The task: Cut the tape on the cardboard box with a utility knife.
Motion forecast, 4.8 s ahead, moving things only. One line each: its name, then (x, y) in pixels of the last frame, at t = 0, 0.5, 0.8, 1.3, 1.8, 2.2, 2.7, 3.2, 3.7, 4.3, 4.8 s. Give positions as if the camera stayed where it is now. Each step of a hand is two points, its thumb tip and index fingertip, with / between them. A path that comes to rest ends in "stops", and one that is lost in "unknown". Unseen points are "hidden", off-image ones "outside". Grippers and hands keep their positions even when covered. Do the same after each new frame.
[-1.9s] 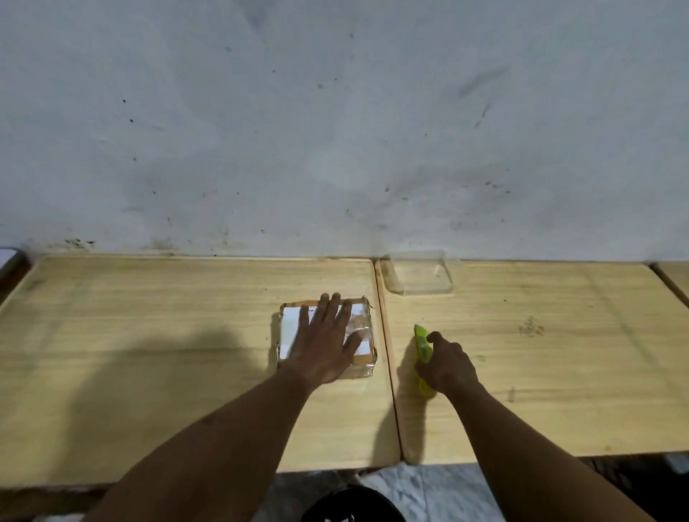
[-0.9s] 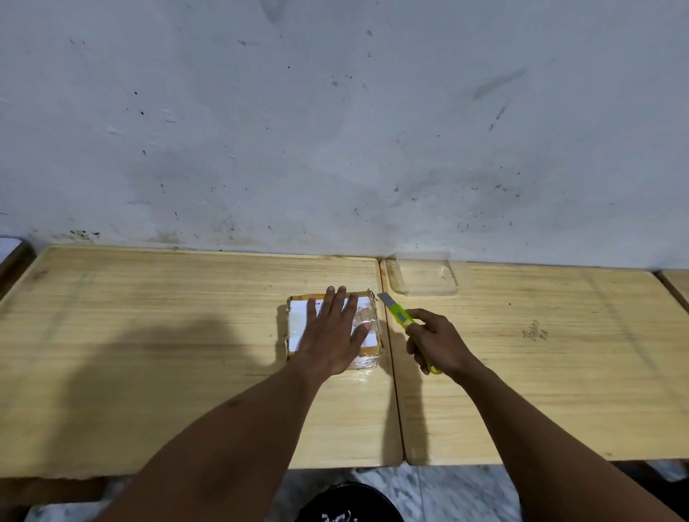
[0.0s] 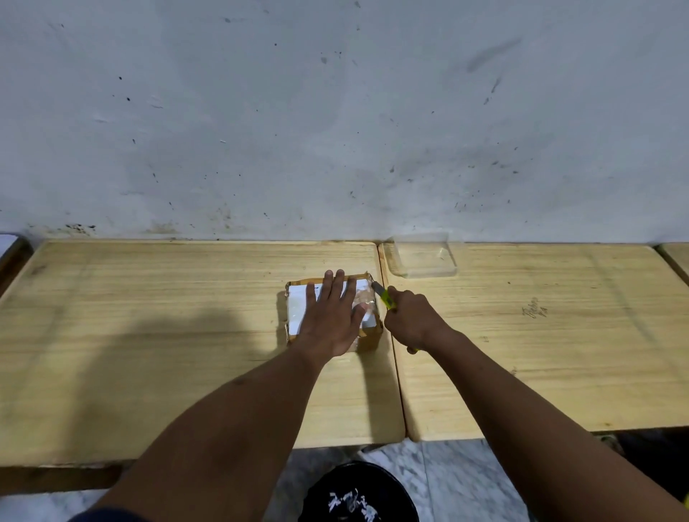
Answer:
small cardboard box with white label: (333, 312) (333, 313) (333, 312) (333, 313) (335, 315) (346, 302) (363, 309) (358, 309) stops
yellow-green utility knife: (395, 314) (394, 313) (394, 333) (401, 348) (439, 348) (439, 341) (423, 327) (421, 321) (422, 322) (423, 325) (421, 328)
left hand: (358, 303)/(351, 275) (361, 302)/(351, 275) (361, 303)/(351, 275) (361, 304)/(351, 276) (340, 317)/(348, 291) (362, 303)/(350, 280) (371, 308)/(367, 281) (370, 303)/(365, 277) stops
right hand: (393, 312)/(388, 300) (387, 314)/(383, 307) (382, 329)/(383, 330) (402, 344)/(391, 344) (441, 343)/(427, 318) (439, 339)/(426, 307) (424, 325)/(415, 294) (420, 318)/(406, 290) (419, 315)/(407, 291) (426, 322)/(417, 293) (422, 326)/(410, 297)

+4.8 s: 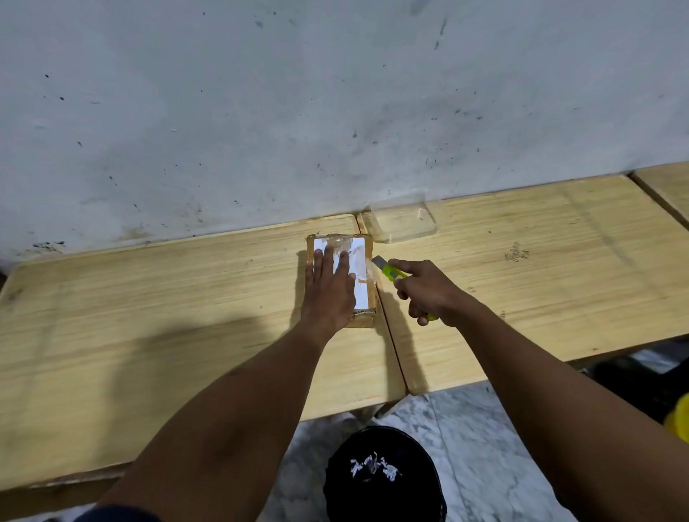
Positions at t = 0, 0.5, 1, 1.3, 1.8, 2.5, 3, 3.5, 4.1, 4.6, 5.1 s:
small cardboard box with white label: (341, 279) (340, 280) (341, 279) (340, 280) (341, 281) (331, 293) (336, 291) stops
yellow-green utility knife: (405, 287) (407, 302) (411, 308) (408, 326) (440, 309) (424, 305) (421, 296) (411, 296) (411, 291) (416, 307) (423, 330)
left hand: (348, 275)/(343, 249) (347, 274)/(342, 248) (348, 275)/(342, 247) (346, 276)/(342, 248) (358, 277)/(358, 251) (357, 285)/(352, 259) (356, 277)/(347, 256) stops
right hand: (405, 285)/(391, 259) (408, 291)/(396, 264) (405, 304)/(388, 278) (406, 316)/(385, 289) (433, 304)/(430, 279) (419, 305)/(410, 283) (417, 296)/(408, 266) (408, 296)/(397, 266) (412, 282)/(388, 269) (421, 300)/(395, 282) (421, 315)/(395, 290)

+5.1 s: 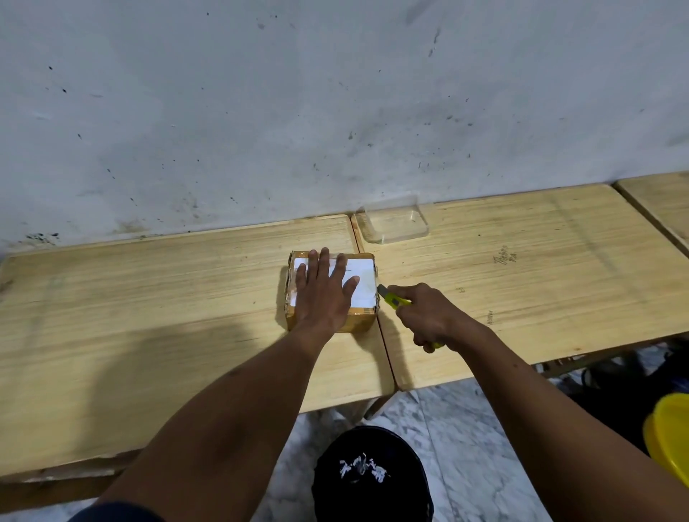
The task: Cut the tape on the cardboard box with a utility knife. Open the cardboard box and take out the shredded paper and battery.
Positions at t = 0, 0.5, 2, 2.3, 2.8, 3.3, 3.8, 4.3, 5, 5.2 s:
small cardboard box with white label: (332, 291) (331, 291) (329, 288) (331, 294) (302, 276) (291, 283) (291, 281) (293, 283) (290, 263) (291, 258)
yellow-green utility knife: (409, 314) (410, 322) (431, 310) (411, 298) stops
white shredded paper: hidden hidden hidden hidden hidden hidden hidden (284, 288) (288, 276) (288, 272)
left hand: (352, 275)/(340, 252) (352, 275)/(339, 252) (382, 294)/(339, 253) (377, 310)/(346, 259) (257, 293)/(238, 269) (240, 271)/(254, 271) (232, 269)/(256, 268) (228, 264)/(248, 259) (244, 250)/(241, 240) (245, 244)/(243, 235)
right hand: (410, 310)/(386, 286) (411, 318)/(386, 293) (426, 298)/(429, 301) (393, 274)/(395, 260) (300, 318)/(300, 294) (318, 306)/(320, 257) (316, 296)/(318, 258) (316, 263)/(316, 247) (306, 261)/(317, 218) (300, 258)/(318, 213)

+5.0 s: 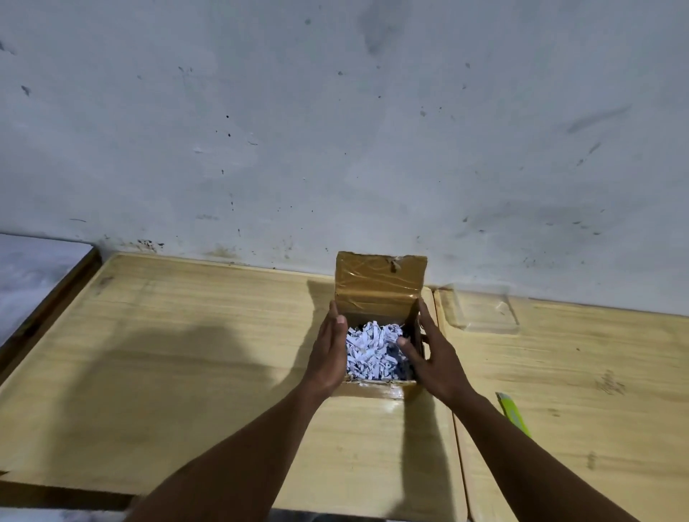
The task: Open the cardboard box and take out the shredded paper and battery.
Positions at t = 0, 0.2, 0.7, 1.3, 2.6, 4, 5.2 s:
small cardboard box with white label: (378, 336) (381, 331) (391, 289) (391, 289) (391, 291) (384, 308) (384, 308)
white shredded paper: (376, 351) (377, 347) (391, 299) (376, 297) (374, 283) (388, 408) (374, 403)
left hand: (340, 314)/(333, 298) (344, 308)/(336, 293) (358, 267)/(354, 257) (357, 261)/(354, 254) (340, 256)/(357, 266) (381, 405)/(378, 368) (326, 396)/(331, 370)
right hand: (398, 340)/(419, 298) (393, 336)/(420, 292) (405, 290)/(428, 250) (382, 317)/(377, 297) (386, 311)/(371, 289) (435, 404)/(422, 379) (436, 397)/(419, 377)

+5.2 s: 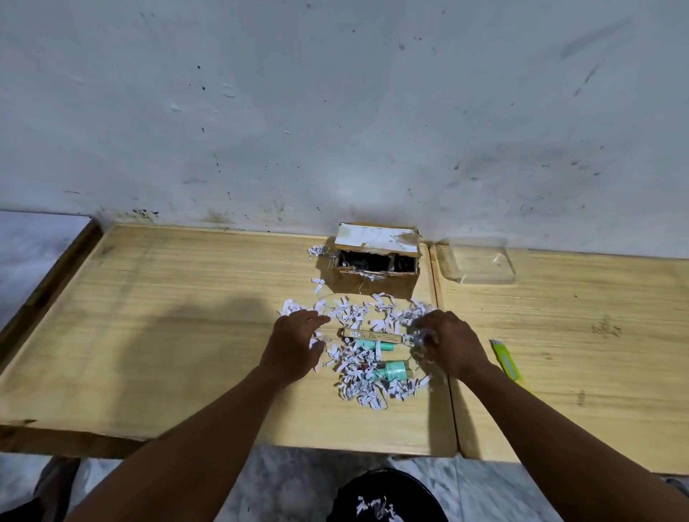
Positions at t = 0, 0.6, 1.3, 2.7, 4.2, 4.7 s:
pack of green batteries: (379, 355) (373, 360) (376, 353) (361, 327) (495, 303) (560, 341)
left hand: (321, 347)/(326, 323) (338, 347)/(330, 319) (353, 368)/(332, 315) (337, 344)/(330, 317) (346, 356)/(335, 327) (341, 347)/(333, 316)
right hand: (429, 344)/(412, 326) (395, 388)/(382, 366) (391, 380)/(380, 350) (375, 343)/(370, 323) (499, 328)/(489, 298) (546, 355)/(571, 324)

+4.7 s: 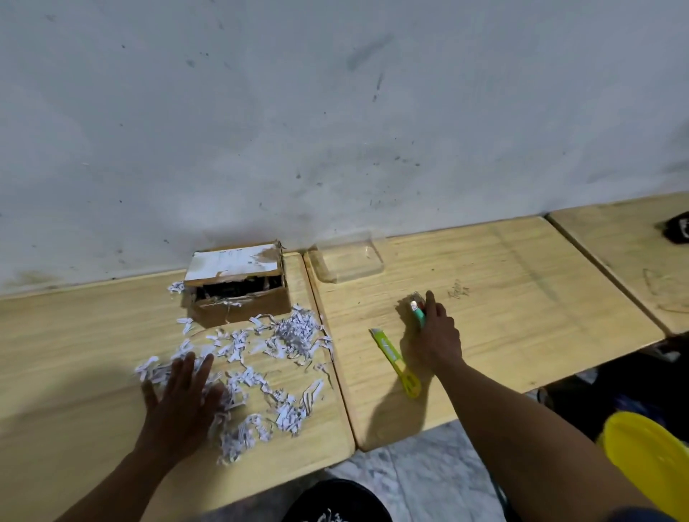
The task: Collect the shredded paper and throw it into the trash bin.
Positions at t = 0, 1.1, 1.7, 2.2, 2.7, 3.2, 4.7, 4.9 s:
white shredded paper: (255, 373) (256, 386) (252, 391) (244, 392) (238, 393) (247, 395) (248, 371) (252, 377)
left hand: (216, 389)/(207, 355) (207, 362)/(208, 344) (185, 296)/(186, 281) (191, 344)/(194, 331) (192, 404)/(177, 342) (227, 463)/(212, 354) (226, 390)/(211, 381) (230, 395)/(216, 389)
right hand: (417, 329)/(430, 296) (282, 337)/(282, 319) (288, 306)/(285, 313) (247, 337)/(242, 326) (273, 382)/(276, 325) (273, 439)/(263, 343) (263, 383)/(262, 366) (264, 395)/(266, 380)

